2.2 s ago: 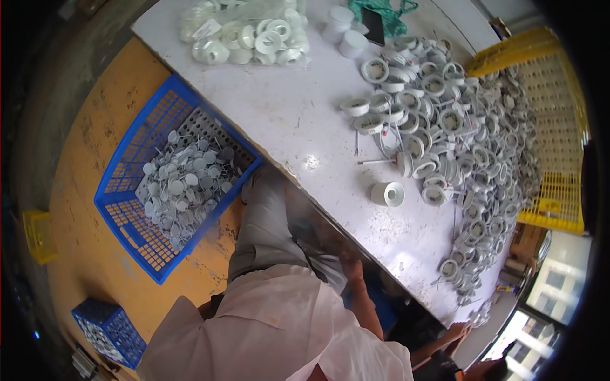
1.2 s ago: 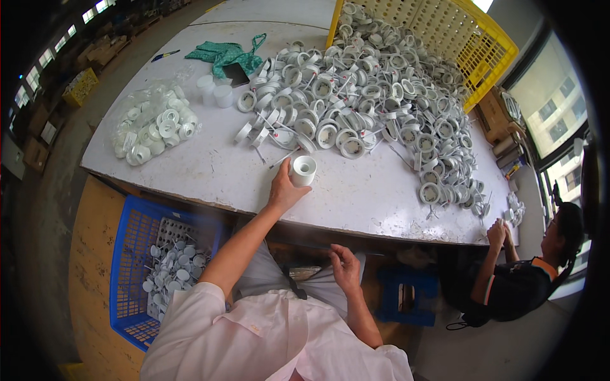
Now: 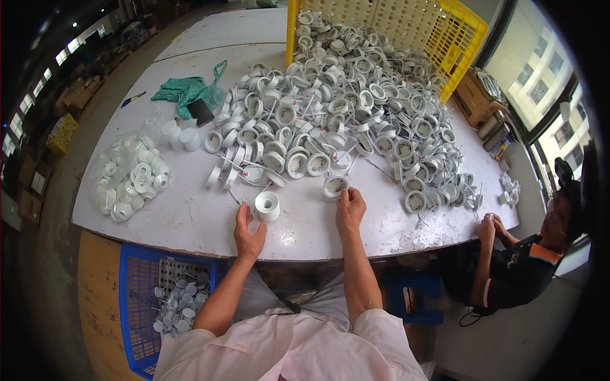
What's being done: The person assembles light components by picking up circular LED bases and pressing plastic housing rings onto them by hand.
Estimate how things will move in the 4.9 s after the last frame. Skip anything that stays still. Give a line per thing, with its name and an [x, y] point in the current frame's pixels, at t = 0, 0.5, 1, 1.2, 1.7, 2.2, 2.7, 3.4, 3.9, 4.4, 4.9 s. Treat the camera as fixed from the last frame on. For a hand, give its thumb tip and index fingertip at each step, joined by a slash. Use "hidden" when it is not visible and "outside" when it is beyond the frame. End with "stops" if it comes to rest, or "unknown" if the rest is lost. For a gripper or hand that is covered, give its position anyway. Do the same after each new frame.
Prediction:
round white LED base with wire: [335, 187] [359, 206] [332, 263] [321, 256] [290, 248] [254, 250] [253, 249] [269, 251] [272, 259] stops
white plastic reflector ring: hidden hidden hidden hidden hidden [273, 200] [278, 200] [296, 242] [312, 248] [311, 250] [277, 262]
left hand: [263, 224]/[243, 204] [274, 242]/[271, 229] [332, 282]/[330, 250] [323, 277]/[320, 251] [293, 258]/[298, 248] [258, 257]/[263, 247] [259, 255]/[262, 245] [262, 251]/[276, 247] [279, 258]/[279, 252] [276, 257]/[277, 252] [259, 252]/[276, 252]
right hand: [344, 191]/[343, 192] [362, 212]/[357, 212] [339, 264]/[337, 259] [329, 261]/[327, 256] [303, 256]/[306, 248] [272, 215]/[281, 187] [275, 212]/[282, 186] [291, 259]/[297, 227] [306, 263]/[315, 236] [305, 267]/[313, 238] [276, 279]/[282, 242]

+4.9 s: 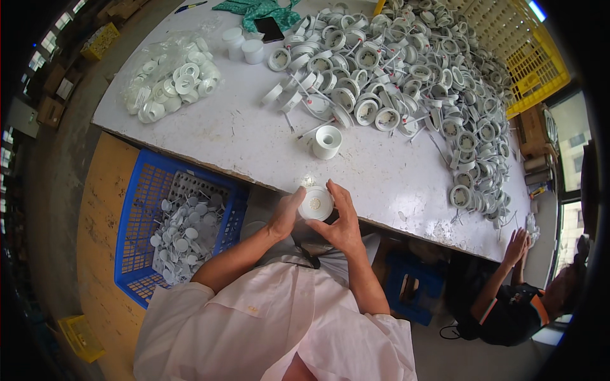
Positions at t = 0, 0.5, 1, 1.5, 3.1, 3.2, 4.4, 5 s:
round white LED base with wire: [315, 204] [318, 206] [318, 210] [321, 205] [442, 170] stops
round white LED base with wire: hidden hidden hidden hidden [462, 178] [462, 178] [466, 182] [441, 162]
white plastic reflector ring: [315, 204] [318, 206] [318, 210] [321, 206] [439, 169] [439, 169] hidden hidden
left hand: [299, 188]/[316, 193] [311, 208]/[317, 200] [311, 212]/[315, 204] [309, 210]/[318, 205] [298, 223]/[301, 218] [297, 224]/[300, 219] [290, 222]/[294, 218] [341, 230]/[346, 196]
right hand: [309, 222]/[330, 184] [327, 204]/[328, 195] [325, 207]/[327, 200] [324, 220]/[339, 191] [434, 173]/[446, 169] [436, 174]/[447, 169] [450, 164]/[453, 163] [434, 181]/[436, 175]

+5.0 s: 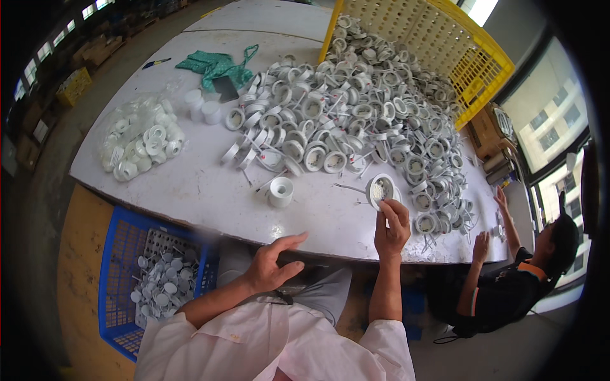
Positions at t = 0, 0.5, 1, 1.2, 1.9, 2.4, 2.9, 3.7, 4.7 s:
round white LED base with wire: [382, 191] [302, 243] [299, 236] [296, 238] [266, 239] [261, 246] [264, 243] [273, 241] [275, 248]
white plastic reflector ring: hidden hidden hidden hidden hidden [284, 187] [295, 189] [274, 240] [276, 248]
left hand: [301, 267]/[301, 237] [302, 260]/[298, 231] [297, 252]/[291, 225] [298, 254]/[288, 225] [266, 252]/[264, 234] [261, 257]/[261, 248] [264, 255]/[266, 245] [267, 249]/[271, 240] [269, 251]/[273, 242]
right hand: [381, 209]/[382, 204] [318, 259]/[321, 244] [307, 242]/[305, 233] [303, 242]/[303, 234] [288, 223]/[294, 213] [281, 200]/[293, 175] [292, 196]/[301, 181] [280, 249]/[286, 226] [286, 245]/[285, 238]

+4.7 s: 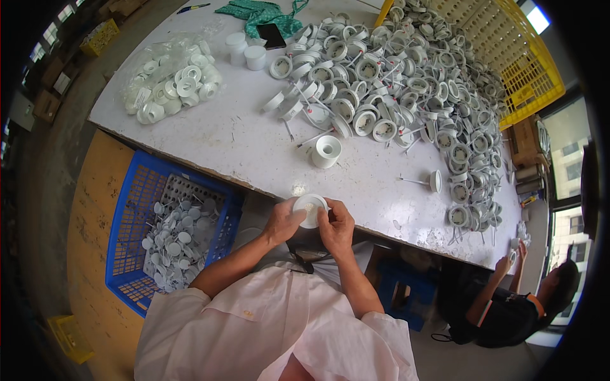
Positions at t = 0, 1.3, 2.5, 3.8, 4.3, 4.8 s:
round white LED base with wire: [310, 211] [430, 200] hidden [436, 195] stops
round white LED base with wire: hidden hidden [438, 128] [334, 203] [310, 205] [306, 197]
white plastic reflector ring: [310, 211] [429, 199] hidden hidden hidden hidden
left hand: [301, 212]/[307, 203] [310, 225]/[311, 220] [290, 230]/[292, 225] [328, 217]/[333, 205] [302, 213]/[307, 208] [298, 206]/[305, 200]
right hand: [321, 208]/[322, 201] [419, 201]/[440, 200] [438, 138]/[438, 137] [340, 201]/[341, 197] [323, 160]/[341, 139] [327, 159]/[340, 139]

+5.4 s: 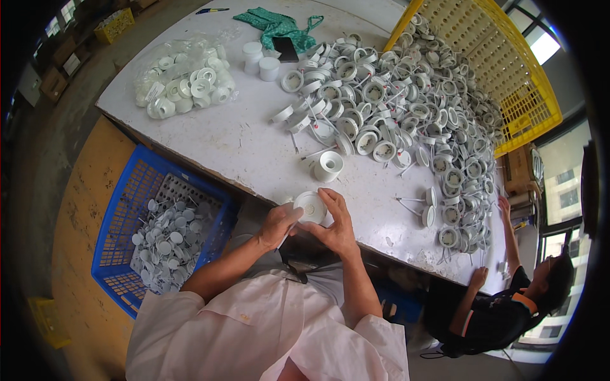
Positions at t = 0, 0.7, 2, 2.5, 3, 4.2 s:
round white LED base with wire: [308, 209] [311, 214] [324, 223] [422, 238] [432, 239] [429, 237]
round white LED base with wire: [403, 158] [403, 158] [403, 158] [403, 158] [403, 158] [384, 175]
white plastic reflector ring: [310, 208] [309, 215] [319, 223] [417, 238] [428, 239] hidden
left hand: [298, 208]/[305, 213] [300, 218]/[302, 216] [311, 225]/[313, 228] [311, 231]/[314, 226] [298, 232]/[300, 229] [325, 233]/[329, 223]
right hand: [308, 224]/[319, 192] [316, 214]/[318, 205] [309, 240]/[328, 210] [408, 238]/[427, 236] [427, 238]/[443, 242] [404, 180]/[399, 176]

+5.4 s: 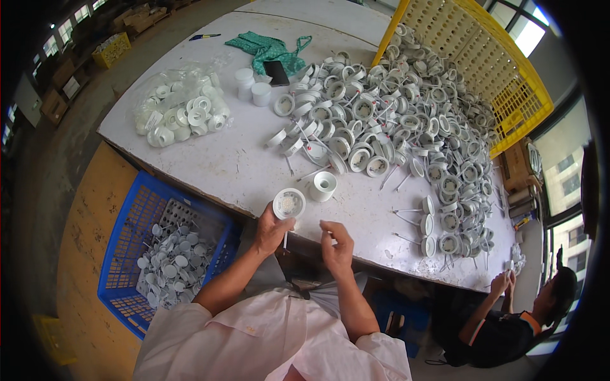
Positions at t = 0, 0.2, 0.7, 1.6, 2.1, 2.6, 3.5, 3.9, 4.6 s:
round white LED base with wire: [289, 204] [293, 217] [292, 221] [299, 222] [299, 224] [293, 230] [299, 231] [302, 236] [307, 237]
white plastic reflector ring: hidden [326, 181] [330, 181] [303, 224] [311, 225] [331, 227] [299, 231] [302, 236] [307, 237]
left hand: [292, 219]/[288, 203] [295, 232]/[294, 216] [292, 236]/[293, 222] [296, 232]/[301, 225] [299, 233]/[301, 226] [297, 232]/[297, 224] [285, 225]/[295, 226] [294, 239]/[298, 233] [298, 244]/[302, 236]
right hand: [325, 234]/[323, 224] [329, 200]/[343, 184] [325, 187]/[338, 173] [299, 238]/[310, 210] [308, 240]/[318, 214] [329, 238]/[338, 217] [304, 243]/[314, 219] [311, 234]/[312, 229] [308, 252]/[329, 219]

